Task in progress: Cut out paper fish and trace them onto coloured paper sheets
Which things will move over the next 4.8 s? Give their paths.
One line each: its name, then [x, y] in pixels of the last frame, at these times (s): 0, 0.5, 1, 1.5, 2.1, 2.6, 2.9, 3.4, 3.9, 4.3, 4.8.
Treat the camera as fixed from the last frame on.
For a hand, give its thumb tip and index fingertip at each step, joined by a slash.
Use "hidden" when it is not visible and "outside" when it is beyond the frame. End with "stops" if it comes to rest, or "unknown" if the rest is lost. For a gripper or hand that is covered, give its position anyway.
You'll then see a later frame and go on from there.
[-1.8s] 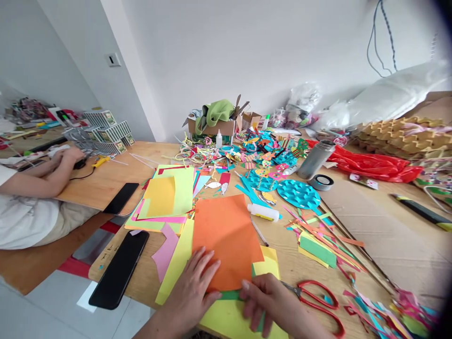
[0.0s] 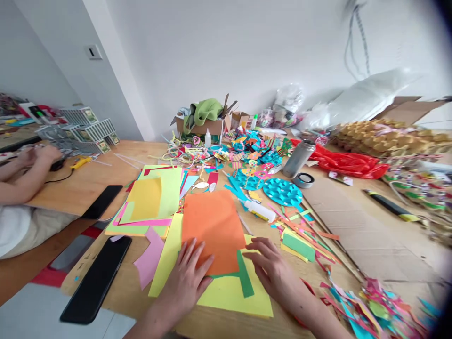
yellow patterned paper fish: [255, 196] [255, 196] [254, 194] [245, 220] [228, 262] stops
left hand: [209, 276]/[214, 257] [208, 274]/[214, 256] [208, 273]/[214, 254] [208, 275]/[214, 255] [221, 285]/[229, 267] [227, 289]/[230, 271] stops
right hand: [258, 256]/[244, 255] [259, 193]/[260, 195] [254, 191]/[256, 190] [248, 217]/[245, 221] [231, 255]/[228, 257] [240, 238]/[233, 239] [237, 260]/[230, 261] [237, 261]/[229, 261] [240, 253]/[235, 258] [238, 259]/[232, 263] [239, 254]/[233, 258]

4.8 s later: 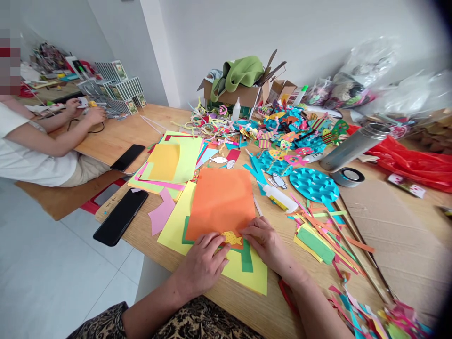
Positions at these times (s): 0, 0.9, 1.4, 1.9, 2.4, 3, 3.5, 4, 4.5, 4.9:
white pen with black ends: [259, 209] [259, 209] [259, 209] [259, 209] [259, 209] [259, 209] [261, 207] [274, 192] [260, 217] [244, 220]
left hand: [226, 260]/[232, 246] [227, 260]/[233, 246] [227, 260]/[233, 245] [227, 260]/[232, 247] [227, 260]/[232, 247] [225, 251]/[231, 245] [229, 252]/[232, 244] [235, 257]/[236, 239] [242, 261]/[235, 239] [240, 261]/[235, 239]
right hand: [244, 233]/[237, 235] [247, 233]/[238, 233] [242, 238]/[234, 242] [248, 232]/[238, 232] [242, 239]/[235, 238] [237, 243]/[236, 236] [263, 211]/[260, 205] [278, 214]/[266, 204] [272, 210]/[262, 211] [242, 213]/[240, 216]

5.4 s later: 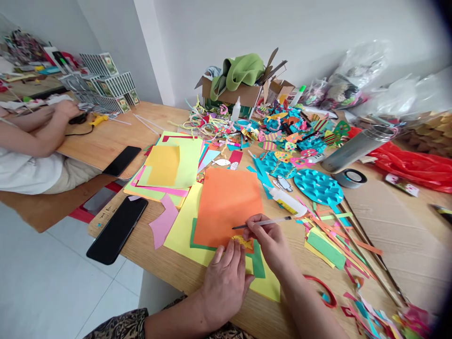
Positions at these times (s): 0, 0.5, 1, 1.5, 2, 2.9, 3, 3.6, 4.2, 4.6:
white pen with black ends: [262, 223] [254, 226] [253, 226] [251, 226] [251, 227] [253, 225] stops
right hand: [248, 220]/[248, 225] [240, 224]/[243, 233] [239, 226]/[241, 235] [238, 226]/[240, 236] [238, 226]/[240, 236] [240, 226]/[243, 235] [241, 226]/[243, 234] [242, 225]/[245, 235] stops

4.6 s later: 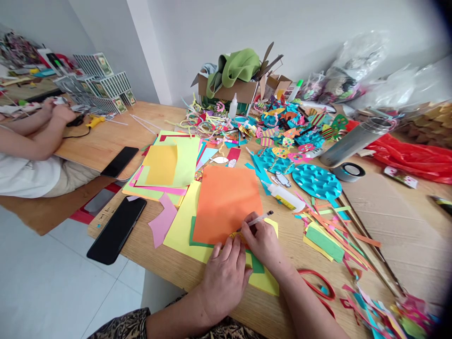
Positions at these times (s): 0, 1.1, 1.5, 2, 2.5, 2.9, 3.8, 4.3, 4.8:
white pen with black ends: [254, 222] [257, 220] [258, 220] [259, 220] [259, 220] [259, 220] [260, 222] [264, 225] [265, 227]

